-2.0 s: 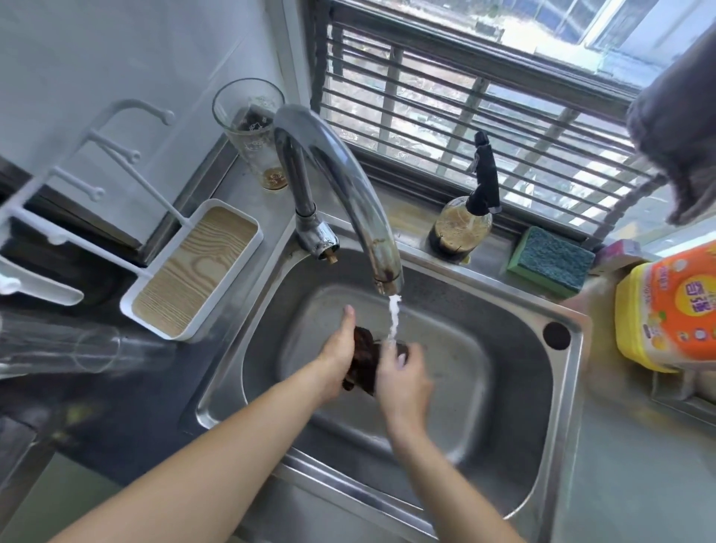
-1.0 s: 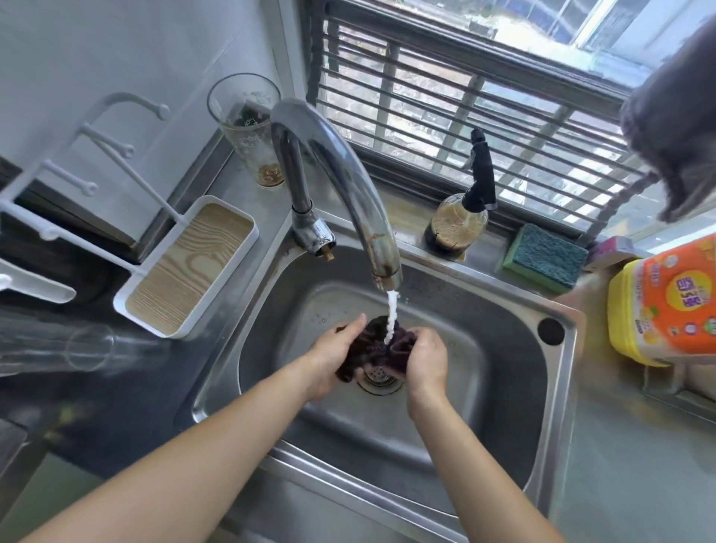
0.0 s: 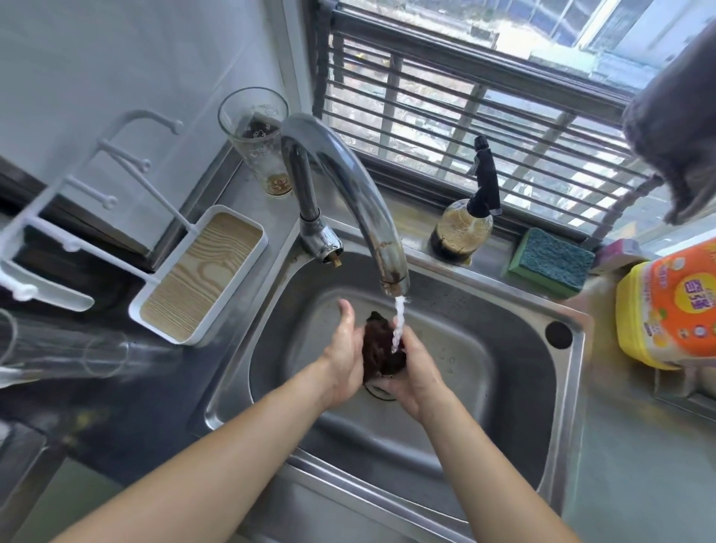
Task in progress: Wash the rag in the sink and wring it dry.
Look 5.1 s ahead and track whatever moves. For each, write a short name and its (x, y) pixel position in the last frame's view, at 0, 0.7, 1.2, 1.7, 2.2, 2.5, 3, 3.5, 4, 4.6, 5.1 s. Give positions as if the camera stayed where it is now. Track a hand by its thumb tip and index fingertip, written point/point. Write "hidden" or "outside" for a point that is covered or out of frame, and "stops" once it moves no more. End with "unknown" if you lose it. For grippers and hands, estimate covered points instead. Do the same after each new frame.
dark brown rag: (380, 348) (388, 356) (385, 349) (379, 353) (384, 368) (371, 368) (374, 362) (386, 375) (366, 386) (370, 376) (380, 394)
left hand: (346, 302)/(403, 329) (343, 249)/(360, 264) (338, 258)/(361, 269) (384, 357)/(382, 331) (378, 380)/(361, 379) (377, 379)/(367, 372) (398, 409)/(387, 394) (364, 365)/(384, 357) (343, 379)/(345, 377) (379, 390)/(364, 393) (357, 363)/(365, 364)
right hand: (389, 324)/(375, 332) (393, 313)/(377, 329) (372, 342)/(384, 325) (401, 297)/(399, 310) (438, 351)/(433, 351) (382, 384)/(369, 350) (386, 355)/(376, 344) (410, 346)/(381, 367) (363, 412)/(374, 393) (368, 393)/(377, 376) (359, 417)/(358, 426)

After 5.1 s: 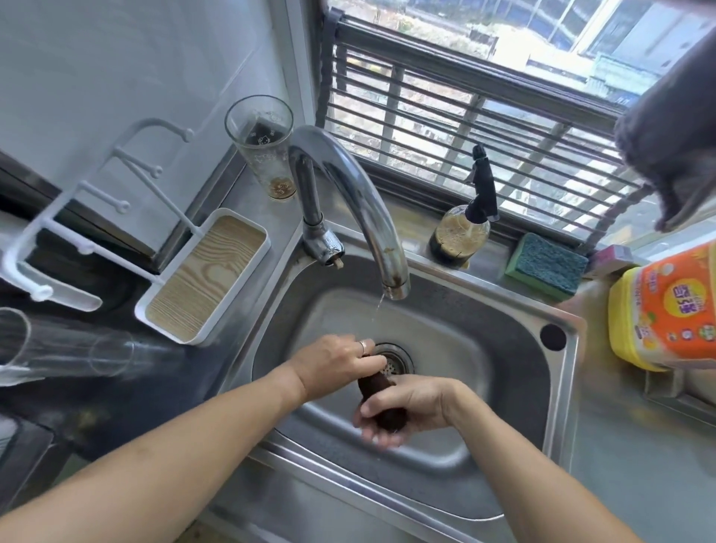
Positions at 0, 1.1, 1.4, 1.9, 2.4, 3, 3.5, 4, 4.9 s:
dark brown rag: (379, 394) (374, 379) (373, 371) (362, 388) (373, 385) (380, 374) (368, 354) (378, 352) (388, 345)
left hand: (357, 363)/(365, 365) (392, 365)/(365, 389) (358, 373)/(360, 363) (351, 376)/(347, 371) (370, 405)/(358, 411) (384, 407)/(369, 396) (341, 349)/(320, 337) (363, 360)/(352, 333) (342, 307)/(358, 317)
right hand: (359, 416)/(358, 424) (381, 368)/(387, 365) (355, 393)/(375, 382) (350, 423)/(367, 418) (376, 373)/(384, 370) (391, 359)/(398, 363) (363, 378)/(395, 361) (405, 333)/(400, 353) (438, 305)/(417, 326)

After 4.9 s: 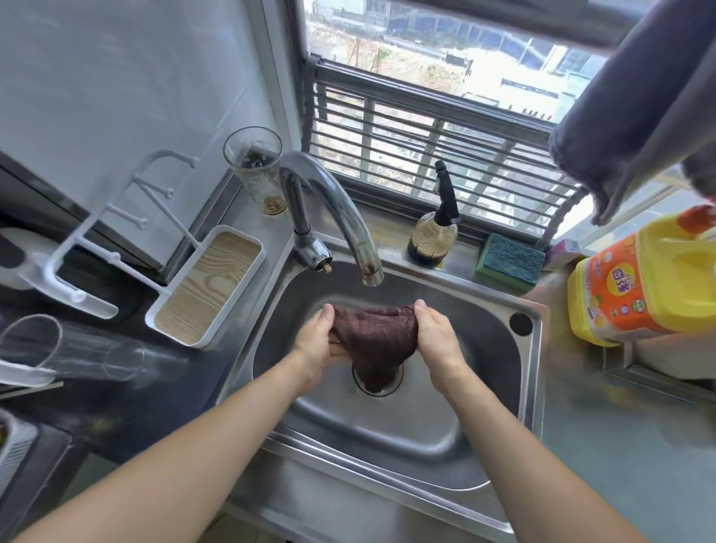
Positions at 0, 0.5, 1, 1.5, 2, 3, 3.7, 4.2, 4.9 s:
dark brown rag: (376, 339) (374, 351) (382, 345) (374, 361) (385, 341) (351, 332) (376, 351) (572, 392) (590, 404)
left hand: (332, 307)/(348, 317) (328, 353)/(321, 330) (325, 311)/(296, 298) (305, 347)/(318, 333) (326, 301)/(322, 321) (329, 314)/(333, 309) (346, 336)/(353, 329) (547, 381)/(549, 366) (567, 431)/(572, 376)
right hand: (417, 300)/(401, 320) (438, 309)/(456, 321) (453, 318)/(463, 319) (431, 374)/(427, 368) (457, 313)/(451, 331) (381, 347)/(380, 348) (393, 356)/(401, 354) (595, 383)/(613, 375) (590, 425)/(606, 386)

